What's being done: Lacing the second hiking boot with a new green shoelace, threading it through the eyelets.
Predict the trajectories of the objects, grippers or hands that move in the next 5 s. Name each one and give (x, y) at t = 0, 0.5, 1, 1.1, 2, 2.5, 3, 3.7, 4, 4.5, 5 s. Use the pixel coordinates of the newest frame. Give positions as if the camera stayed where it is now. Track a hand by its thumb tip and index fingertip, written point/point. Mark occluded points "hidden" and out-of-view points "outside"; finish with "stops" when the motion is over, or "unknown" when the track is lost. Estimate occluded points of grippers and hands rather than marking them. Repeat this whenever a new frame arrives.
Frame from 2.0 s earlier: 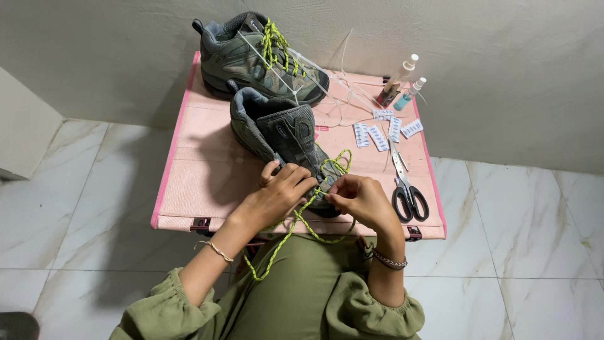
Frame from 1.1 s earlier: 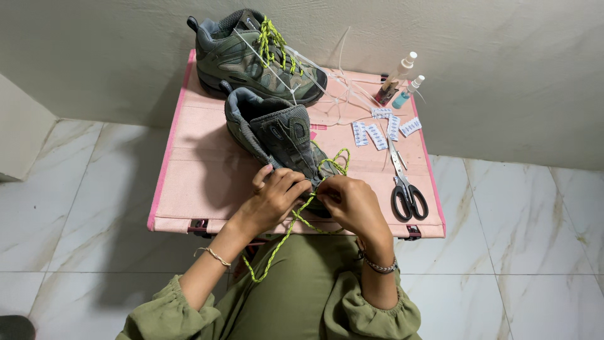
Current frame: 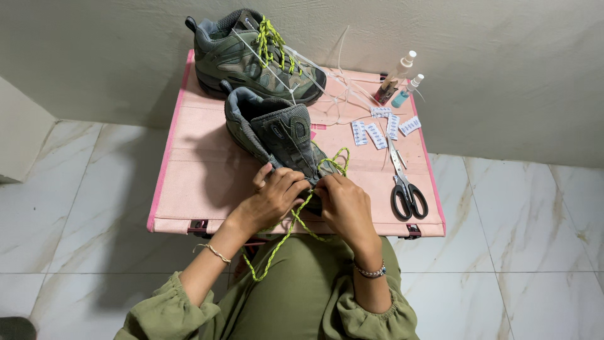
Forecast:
neon green shoelace: (303, 206) (301, 206) (299, 205) (299, 205) (297, 207) (296, 207) (297, 206) (296, 204) (297, 204) (309, 191) (305, 199)
left hand: (307, 199)/(308, 181) (304, 200)/(304, 181) (303, 198)/(305, 179) (302, 198)/(305, 179) (306, 181)/(298, 183) (303, 186)/(302, 186) (305, 183)/(301, 185) (294, 188)/(293, 179) (289, 179)/(298, 183) (238, 152)/(246, 150) (294, 182)/(298, 186)
right hand: (320, 194)/(318, 192) (317, 200)/(316, 191) (314, 192)/(314, 189) (313, 192)/(313, 189) (308, 197)/(312, 187) (306, 197)/(312, 187) (306, 195)/(312, 188) (307, 198)/(313, 190) (307, 197)/(313, 189) (307, 201)/(315, 188) (314, 207)/(313, 189)

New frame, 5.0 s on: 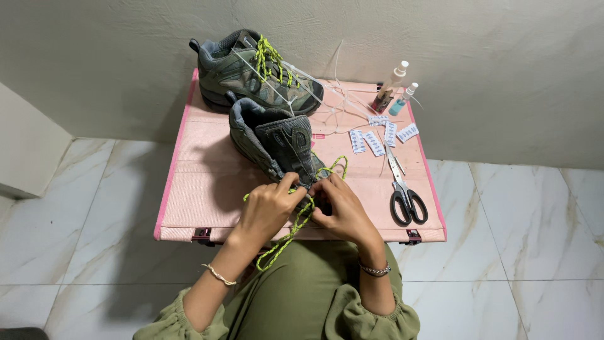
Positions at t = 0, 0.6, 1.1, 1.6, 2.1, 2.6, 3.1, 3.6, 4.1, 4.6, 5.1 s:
neon green shoelace: (304, 206) (291, 189) (303, 199) (301, 196) (302, 199) (305, 199) (294, 186) (287, 179) (297, 184) stops
left hand: (293, 190)/(297, 194) (255, 162)/(263, 166) (292, 194)/(298, 191) (291, 181)/(290, 180) (300, 186)/(299, 182) (297, 191)/(299, 187) (271, 173)/(275, 175) (313, 200)/(305, 181) (296, 189)/(301, 184) (303, 188)/(298, 193) (297, 190)/(298, 187)
right hand: (314, 213)/(313, 196) (312, 211)/(311, 195) (313, 211)/(312, 195) (311, 210)/(311, 194) (312, 210)/(312, 194) (313, 210)/(312, 194) (310, 209)/(310, 195) (310, 203)/(312, 196) (308, 209)/(310, 197) (309, 208)/(312, 195) (309, 200)/(310, 194)

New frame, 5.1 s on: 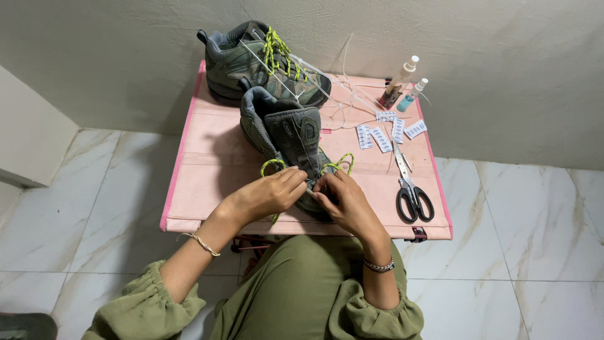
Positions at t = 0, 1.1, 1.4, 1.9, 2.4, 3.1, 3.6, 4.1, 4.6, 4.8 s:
grey-green hiking boot: (291, 148) (293, 147) (293, 149) (289, 150) (292, 152) (301, 157) stops
neon green shoelace: (304, 182) (297, 204) (297, 204) (297, 204) (297, 204) (297, 204) (297, 204) (301, 188) (309, 182) (305, 180)
left hand: (302, 185)/(304, 182) (325, 173)/(328, 160) (309, 172)/(313, 157) (303, 168)/(308, 148) (293, 175)/(303, 138) (305, 170)/(321, 128) (311, 153)/(312, 126) (277, 179)/(274, 169) (330, 179)/(331, 177) (306, 171)/(310, 174)
right hand: (315, 195)/(315, 190) (315, 200)/(320, 163) (316, 185)/(313, 156) (310, 140)/(310, 132) (309, 136)/(312, 141) (321, 140)/(326, 135) (321, 144)/(326, 125) (332, 192)/(336, 185) (333, 186)/(325, 162) (333, 182)/(327, 163)

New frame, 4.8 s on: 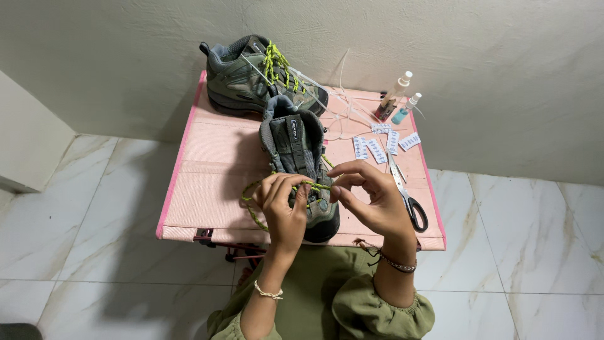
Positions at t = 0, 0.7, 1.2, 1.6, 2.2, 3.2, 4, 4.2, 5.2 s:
neon green shoelace: (310, 187) (304, 167) (298, 173) (307, 172) (311, 198) (298, 198) (289, 218) (289, 213) (298, 207)
left hand: (307, 180)/(310, 183) (312, 195)/(312, 180) (285, 175)/(311, 178) (278, 183)/(273, 177) (339, 227)/(339, 212) (332, 232)/(335, 232) (268, 187)/(273, 183) (285, 203)/(302, 193) (299, 208)/(298, 205)
right hand: (333, 190)/(327, 172) (354, 173)/(343, 153) (334, 194)/(313, 170) (357, 164)/(350, 150) (396, 152)/(399, 131) (330, 198)/(307, 197) (306, 216)/(300, 216) (309, 198)/(305, 202) (312, 197)/(301, 187)

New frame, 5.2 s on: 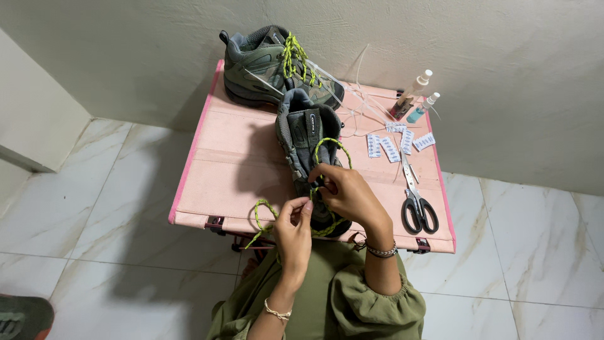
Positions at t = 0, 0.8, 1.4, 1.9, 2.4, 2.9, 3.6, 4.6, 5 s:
left hand: (309, 202)/(309, 199) (313, 196)/(313, 195) (309, 192)/(302, 197) (308, 181)/(298, 188) (305, 182)/(298, 186) (302, 182)/(297, 188) (294, 184)/(296, 188) (309, 194)/(305, 197) (309, 194)/(310, 199)
right hand: (324, 192)/(313, 181) (323, 191)/(312, 179) (318, 207)/(322, 201) (316, 198)/(320, 195) (313, 194)/(314, 192) (312, 197)/(314, 193) (314, 201)/(318, 194) (320, 200)/(317, 194) (319, 187)/(313, 180)

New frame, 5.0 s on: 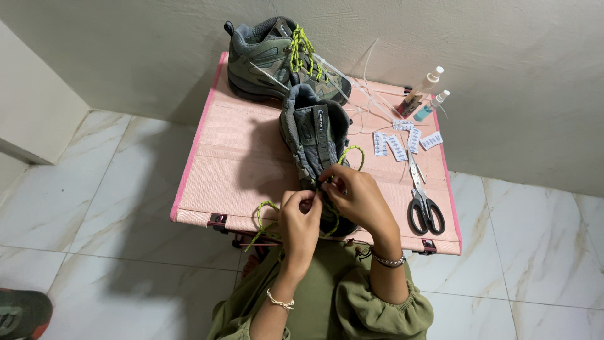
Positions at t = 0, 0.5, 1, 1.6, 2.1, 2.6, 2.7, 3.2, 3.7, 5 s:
neon green shoelace: (317, 200) (315, 199) (311, 198) (315, 202) (311, 201) (312, 195) (311, 196) (314, 199) (310, 196) (290, 207)
left hand: (316, 194)/(316, 200) (313, 188)/(310, 196) (321, 192)/(307, 185) (326, 190)/(309, 185) (308, 185)/(307, 180) (258, 176)/(265, 178) (250, 176)/(256, 179) (308, 192)/(298, 188) (259, 180)/(257, 189) (211, 182)/(228, 194)
right hand: (327, 188)/(320, 180) (306, 180)/(319, 178) (311, 176)/(315, 175) (319, 157)/(319, 160) (302, 176)/(304, 174) (323, 172)/(313, 167) (324, 169)/(314, 166) (327, 170)/(315, 167) (324, 168)/(313, 165) (321, 177)/(313, 170)

